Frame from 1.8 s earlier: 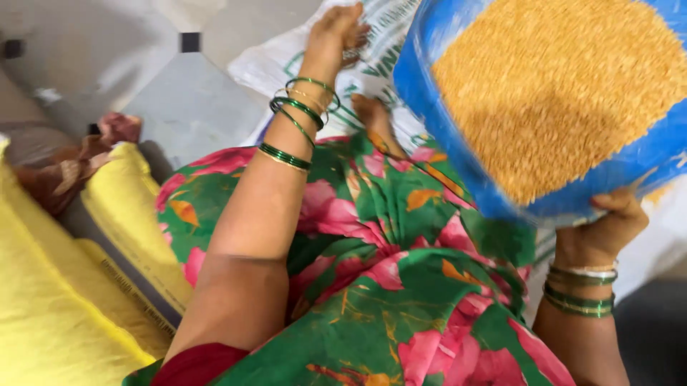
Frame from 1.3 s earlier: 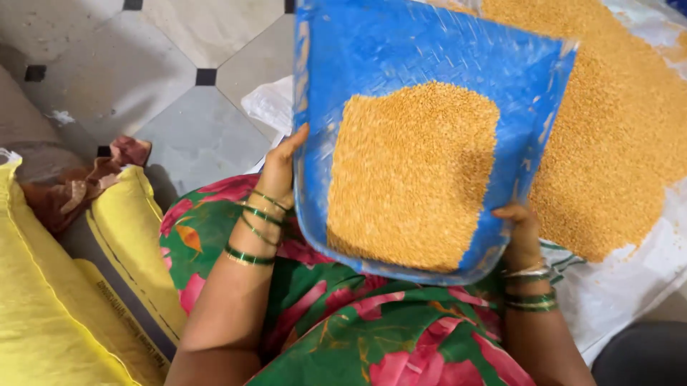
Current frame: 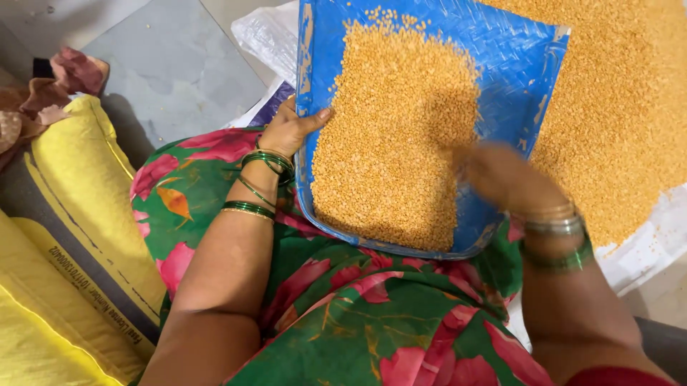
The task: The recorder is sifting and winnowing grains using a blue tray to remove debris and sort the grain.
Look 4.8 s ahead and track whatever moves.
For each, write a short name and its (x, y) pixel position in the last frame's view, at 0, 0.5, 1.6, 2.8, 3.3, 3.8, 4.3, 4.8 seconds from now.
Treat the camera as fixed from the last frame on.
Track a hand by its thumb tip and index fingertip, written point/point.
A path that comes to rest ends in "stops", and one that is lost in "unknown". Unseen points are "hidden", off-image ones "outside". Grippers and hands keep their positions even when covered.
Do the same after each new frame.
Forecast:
right hand: (463, 171)/(441, 153) (434, 133)/(405, 102) (475, 176)/(450, 158) (438, 158)/(411, 135) (388, 149)/(360, 125) (446, 108)/(423, 116) (399, 106)/(394, 101) (434, 74)/(419, 80)

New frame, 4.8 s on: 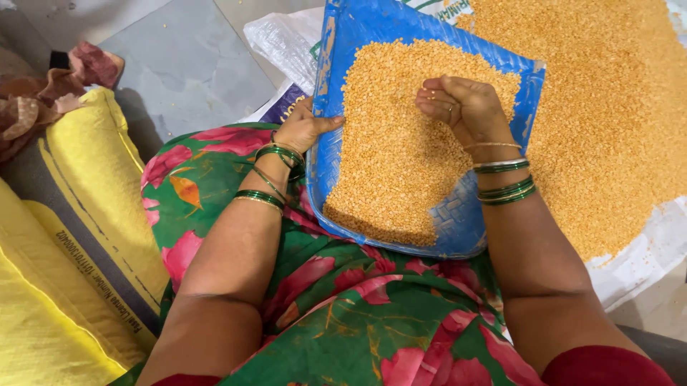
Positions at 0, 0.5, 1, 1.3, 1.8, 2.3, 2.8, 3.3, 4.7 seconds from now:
blue winnowing tray: (416, 131) (417, 133) (418, 130) (420, 128) (417, 117) (397, 125) (407, 29) (362, 45) (395, 16)
left hand: (342, 121)/(346, 106) (344, 122)/(347, 107) (344, 113)/(345, 100) (339, 116)/(341, 100) (333, 110)/(335, 93) (299, 131)/(315, 126) (265, 35)/(278, 41) (260, 42)/(272, 67) (271, 33)/(269, 58)
right hand: (445, 79)/(430, 84) (440, 54)/(432, 35) (424, 185)/(384, 162) (514, 100)/(491, 73) (522, 148)/(512, 120) (489, 158)/(481, 175) (522, 72)/(504, 106) (462, 68)/(451, 99) (497, 67)/(479, 105)

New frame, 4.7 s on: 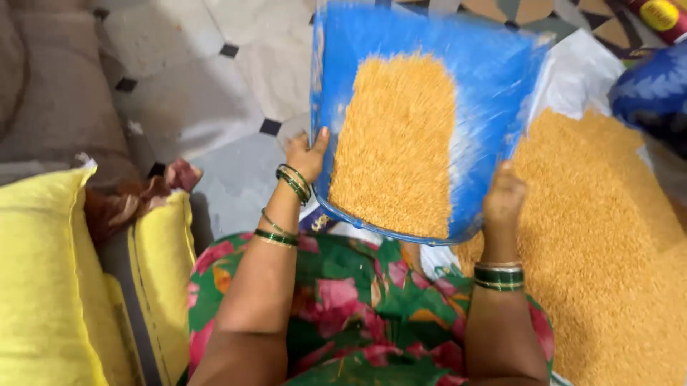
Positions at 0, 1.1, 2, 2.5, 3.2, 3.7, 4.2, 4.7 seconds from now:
blue winnowing tray: (419, 129) (398, 161) (428, 110) (424, 93) (437, 80) (422, 112) (404, 155) (392, 166)
left hand: (325, 136)/(319, 152) (327, 145)/(321, 158) (312, 150)/(314, 154) (315, 125)/(311, 128) (314, 135)/(316, 141) (323, 141)/(295, 126) (331, 151)/(324, 154) (326, 164)/(321, 171)
right hand: (501, 168)/(489, 196) (482, 173)/(473, 194) (515, 182)/(492, 206) (524, 150)/(503, 181) (538, 169)/(508, 177) (520, 165)/(503, 189) (489, 175)/(482, 192) (476, 182)/(467, 203)

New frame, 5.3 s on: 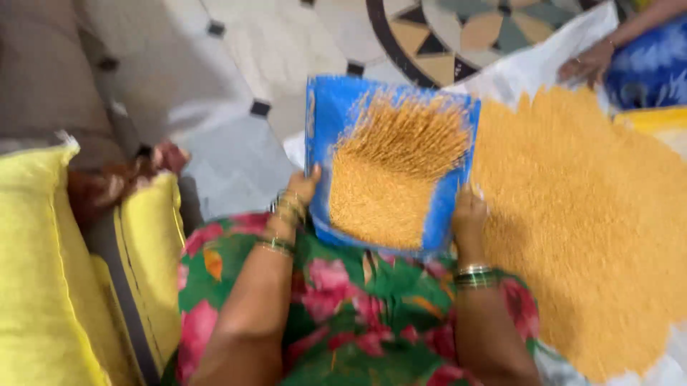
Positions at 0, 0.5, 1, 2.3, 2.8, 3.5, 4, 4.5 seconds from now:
blue winnowing tray: (389, 166) (407, 133) (437, 75) (432, 177) (445, 217) stops
left hand: (318, 157)/(318, 167) (314, 162)/(316, 162) (314, 118)/(316, 134) (332, 183)/(333, 164) (358, 243)/(356, 192) stops
right hand: (470, 178)/(462, 200) (491, 186)/(482, 198) (537, 158)/(512, 180) (538, 220)/(523, 249) (509, 288)/(503, 273) (458, 254)/(439, 236) (427, 224)/(409, 193) (452, 310)/(430, 300)

